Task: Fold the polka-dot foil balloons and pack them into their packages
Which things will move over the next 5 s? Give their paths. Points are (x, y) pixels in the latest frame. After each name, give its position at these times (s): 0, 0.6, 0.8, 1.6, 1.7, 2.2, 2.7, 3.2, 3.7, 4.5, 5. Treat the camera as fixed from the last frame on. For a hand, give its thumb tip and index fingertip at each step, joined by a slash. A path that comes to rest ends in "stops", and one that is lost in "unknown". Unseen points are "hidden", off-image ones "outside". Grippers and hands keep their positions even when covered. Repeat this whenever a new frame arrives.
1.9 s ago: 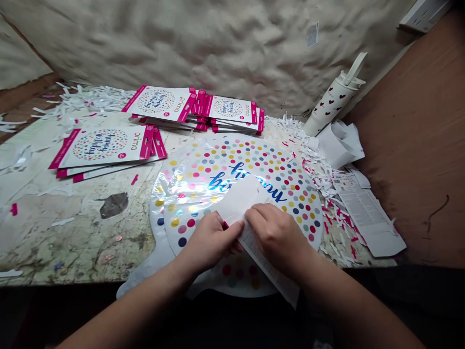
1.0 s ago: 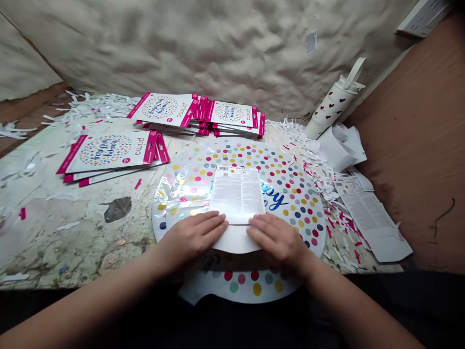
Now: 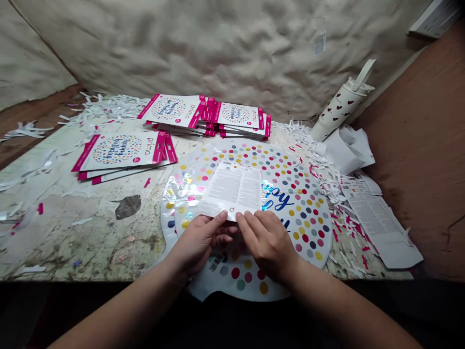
pink and white balloon package: (232, 192) (256, 200) (245, 201) (115, 145) (108, 146) (116, 145) stops
polka-dot foil balloon: (251, 213) (251, 213) (251, 213) (251, 213) (251, 213) (251, 209) (250, 204) (247, 205) (253, 176) (250, 177) (246, 176)
left hand: (229, 213)/(233, 223) (234, 214)/(236, 225) (232, 216)/(226, 195) (126, 152)/(135, 147) (145, 158)/(152, 152) (218, 272)/(223, 282) (175, 226)/(197, 210) (188, 228)/(208, 226) unknown
right hand: (247, 230)/(237, 216) (258, 220)/(249, 220) (299, 221)/(301, 215) (269, 285)/(259, 260) (268, 289)/(254, 267) (263, 276)/(244, 266) (260, 242)/(252, 245) (320, 251)/(306, 228) (315, 182)/(312, 190) (293, 205)/(302, 190) (295, 171)/(309, 158)

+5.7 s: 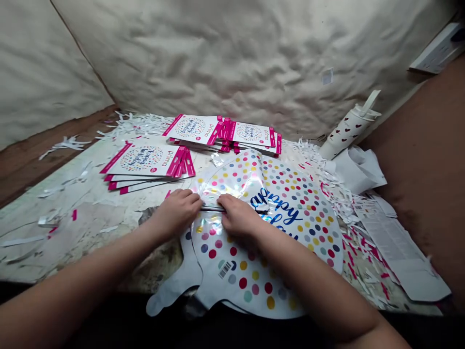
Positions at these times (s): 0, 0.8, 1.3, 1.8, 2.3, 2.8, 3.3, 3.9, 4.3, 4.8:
polka-dot foil balloon: (234, 184) (248, 203) (244, 235) (252, 242) (248, 220) (251, 218) (258, 230) (272, 240) (270, 221) (258, 225)
left hand: (199, 210)/(201, 211) (207, 202)/(206, 197) (227, 185)/(221, 175) (277, 234)/(286, 218) (220, 188)/(222, 175) (258, 275)/(255, 236) (241, 248)/(252, 228) (247, 252)/(256, 252) (256, 228)/(249, 228) (252, 236)/(255, 211)
right hand: (224, 217)/(217, 203) (282, 236)/(270, 229) (274, 269)/(262, 265) (287, 271)/(274, 270) (283, 218)/(286, 228) (273, 239)/(269, 222) (286, 279)/(278, 265) (289, 259)/(279, 255) (282, 212)/(284, 220) (253, 226)/(253, 205)

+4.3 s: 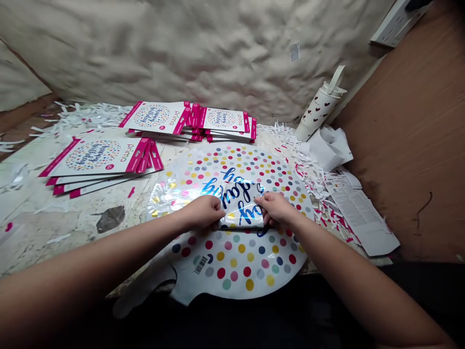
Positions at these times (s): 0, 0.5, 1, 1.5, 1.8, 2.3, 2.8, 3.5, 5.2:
polka-dot foil balloon: (242, 207) (232, 212) (233, 210) (244, 201) (250, 211) (260, 226) (280, 204) (276, 216) hidden
pink and white balloon package: (364, 220) (364, 220) (364, 220) (359, 208) (322, 178) (228, 212) (217, 240) (214, 241) (260, 179)
left hand: (228, 215)/(220, 217) (225, 224)/(228, 199) (227, 218)/(217, 221) (227, 197)/(229, 199) unknown
right hand: (255, 196)/(257, 204) (226, 213)/(227, 193) (226, 211)/(229, 188) (359, 216)/(356, 206) (328, 210)/(316, 187) (273, 223)/(271, 227) (288, 205)/(286, 205) (281, 218)/(275, 212) (267, 209)/(275, 178)

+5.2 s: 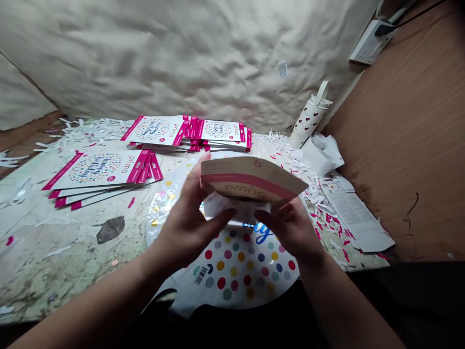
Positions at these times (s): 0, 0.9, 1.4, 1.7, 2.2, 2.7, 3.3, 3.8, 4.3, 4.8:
pink and white balloon package: (248, 186) (244, 248) (244, 232) (256, 212) (229, 213) (229, 210) (225, 208) (231, 209) (250, 212) (77, 164)
left hand: (230, 211)/(213, 162) (235, 241)/(226, 271) (227, 233)/(226, 256) (217, 230)/(209, 208) (220, 256)/(225, 250) (219, 232)/(219, 230) (222, 236)/(221, 237) (220, 235)/(219, 253) (216, 237)/(222, 206) (77, 185)/(97, 170)
right hand: (260, 213)/(266, 184) (243, 231)/(235, 234) (298, 202)/(299, 189) (256, 232)/(238, 217) (243, 265)/(236, 250) (245, 233)/(242, 228) (232, 245)/(226, 234) (229, 246)/(223, 238) (281, 218)/(287, 190) (248, 233)/(242, 217)

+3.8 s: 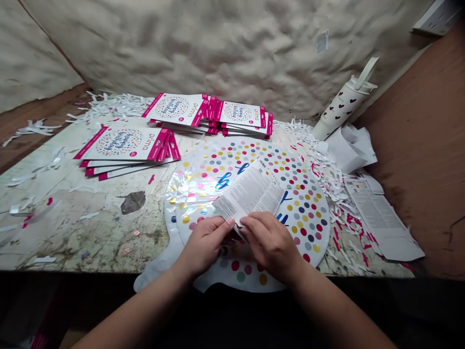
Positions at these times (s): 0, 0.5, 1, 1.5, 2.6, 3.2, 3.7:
pink and white balloon package: (251, 196) (276, 200) (106, 135) (120, 139) stops
polka-dot foil balloon: (252, 207) (252, 207) (252, 207) (249, 199) (252, 200) (247, 202) (251, 181)
left hand: (237, 220)/(235, 237) (236, 222)/(245, 190) (102, 154)/(120, 141) (223, 265)/(233, 261) (179, 234)/(203, 220) (192, 233)/(212, 231) unknown
right hand: (246, 232)/(240, 223) (307, 211)/(317, 182) (266, 222)/(261, 205) (268, 267)/(249, 253) (265, 257)/(246, 243) (314, 255)/(295, 227) (318, 192)/(313, 199)

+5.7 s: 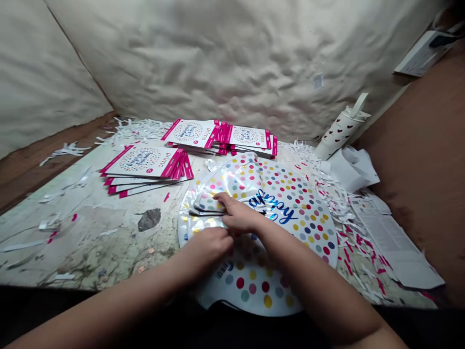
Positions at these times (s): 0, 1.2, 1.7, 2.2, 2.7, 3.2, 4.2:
polka-dot foil balloon: (231, 187) (246, 232) (250, 231) (257, 217) (253, 209) (255, 209) (268, 218)
right hand: (225, 219)/(210, 200) (272, 263)/(261, 261) (288, 273)/(276, 270) (287, 221)/(286, 227) (261, 240)/(263, 218) (279, 242)/(271, 237) (284, 215)/(282, 223)

